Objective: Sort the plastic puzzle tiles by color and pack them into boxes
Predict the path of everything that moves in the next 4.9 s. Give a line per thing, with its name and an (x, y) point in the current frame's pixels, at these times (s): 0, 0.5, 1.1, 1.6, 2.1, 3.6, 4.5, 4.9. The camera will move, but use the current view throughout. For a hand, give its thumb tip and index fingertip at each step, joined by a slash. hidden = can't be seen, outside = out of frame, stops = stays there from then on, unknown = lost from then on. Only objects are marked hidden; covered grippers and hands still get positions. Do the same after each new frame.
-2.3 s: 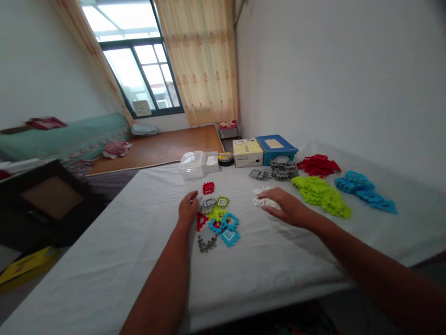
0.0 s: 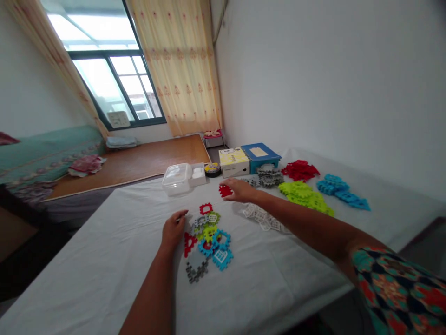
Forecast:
solid red square tile: (225, 191) (290, 171) hidden hidden hidden hidden hidden hidden
gray patterned tile: (199, 223) (199, 223) (199, 223) (199, 223) (199, 223) (197, 228) (247, 191) (265, 173)
right hand: (226, 199)/(221, 186) (297, 175)/(292, 170) (291, 166)/(286, 166) (213, 211)/(207, 209) (212, 201)/(211, 194) (204, 235)/(198, 224) (247, 199)/(244, 190) (268, 180)/(264, 172)

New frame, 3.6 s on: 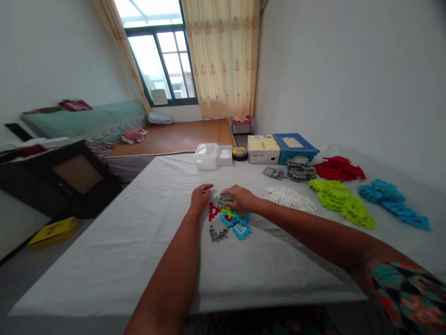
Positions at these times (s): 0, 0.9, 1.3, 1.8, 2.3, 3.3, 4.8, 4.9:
gray patterned tile: (221, 200) (272, 178) (295, 165) hidden hidden hidden hidden hidden
blue square frame tile: (241, 217) (241, 217) (241, 217) (241, 217) (240, 215) (405, 205) hidden hidden
lime four-hole tile: (227, 211) (227, 211) (227, 211) (227, 211) (227, 211) (227, 211) (249, 209) (249, 207)
right hand: (226, 207)/(222, 197) (272, 185)/(269, 176) (298, 172)/(295, 163) (277, 173)/(275, 162) (237, 227)/(227, 211) (395, 206)/(409, 195) (257, 215)/(247, 205) (258, 214)/(248, 202)

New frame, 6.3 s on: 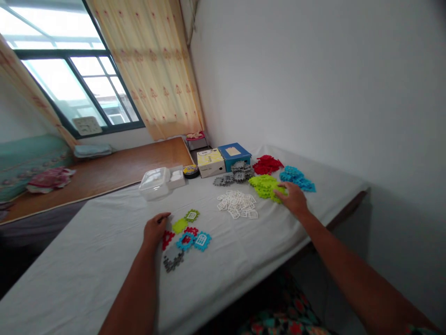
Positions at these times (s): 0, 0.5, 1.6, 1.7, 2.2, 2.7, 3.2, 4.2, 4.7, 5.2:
solid lime tile: (180, 225) (180, 225) (182, 229) (184, 229) (263, 196) (285, 192) hidden hidden hidden hidden
blue tile with white window: (202, 241) (202, 241) (202, 241) (202, 241) (202, 241) (202, 241) (202, 241) (303, 181) (295, 184) (295, 184)
right hand: (271, 191)/(274, 188) (232, 213)/(228, 207) (183, 233)/(178, 225) (183, 229)/(179, 225) (266, 194)/(269, 193) (287, 186)/(289, 185) (250, 202)/(247, 198) (296, 182)/(300, 177) (218, 232)/(208, 223) (200, 249)/(191, 236)

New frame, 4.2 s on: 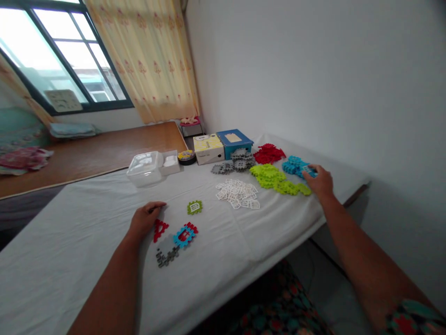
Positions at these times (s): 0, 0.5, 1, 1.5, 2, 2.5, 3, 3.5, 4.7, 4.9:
blue square frame tile: (184, 236) (184, 236) (188, 233) (205, 211) (311, 171) hidden hidden hidden hidden hidden
red four-hole tile: (190, 230) (190, 230) (190, 230) (190, 230) (190, 230) (190, 230) (193, 232) (254, 156) hidden hidden
olive green tile with white window: (194, 207) (194, 207) (194, 207) (194, 207) (194, 207) (194, 207) (194, 207) (194, 207) (195, 216) (210, 197)
right hand: (301, 173)/(304, 168) (218, 223)/(207, 213) (197, 240)/(187, 227) (212, 222)/(206, 203) (303, 175)/(312, 166) (243, 198)/(237, 185) (193, 243)/(184, 233) (249, 164)/(249, 153) (194, 225)/(191, 214) (211, 204)/(207, 194)

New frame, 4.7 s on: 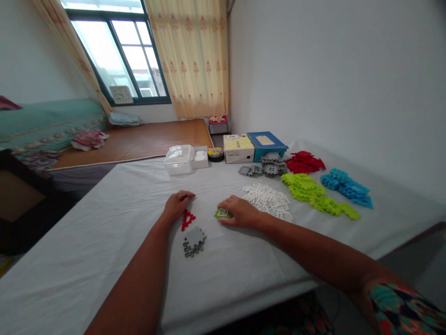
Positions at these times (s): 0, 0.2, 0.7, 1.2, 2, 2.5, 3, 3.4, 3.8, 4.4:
olive green tile with white window: (223, 213) (240, 197) (301, 164) (300, 169) stops
solid light gray tile: (194, 237) (194, 237) (194, 237) (194, 237) (245, 177) (258, 182) (258, 182) (258, 182) (258, 181) (261, 165)
dark gray frame tile: (194, 248) (194, 248) (194, 248) (194, 248) (194, 248) (214, 224) (231, 202) (260, 167) hidden hidden
right hand: (220, 221)/(218, 209) (240, 204)/(236, 193) (295, 161)/(298, 153) (203, 245)/(192, 228) (244, 184)/(241, 173) (214, 233)/(207, 220) (228, 207)/(226, 199) (258, 173)/(254, 167) (261, 185)/(256, 185) (257, 166)/(254, 165)

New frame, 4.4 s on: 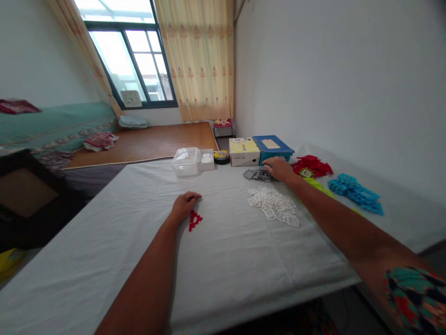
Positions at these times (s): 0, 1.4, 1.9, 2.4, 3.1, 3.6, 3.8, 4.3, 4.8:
olive green tile with white window: (307, 173) (307, 173) (307, 173) (306, 171) (292, 180) (308, 172) (312, 184) stops
red triangle tile: (194, 220) (265, 184) (312, 162) hidden hidden hidden hidden hidden hidden
right hand: (263, 169)/(260, 168) (272, 190)/(268, 186) (313, 167)/(308, 162) (306, 173)/(299, 171) (298, 186)/(280, 176) (304, 179)/(304, 168) (315, 185)/(316, 173) (231, 261)/(221, 248) (227, 241)/(225, 240)

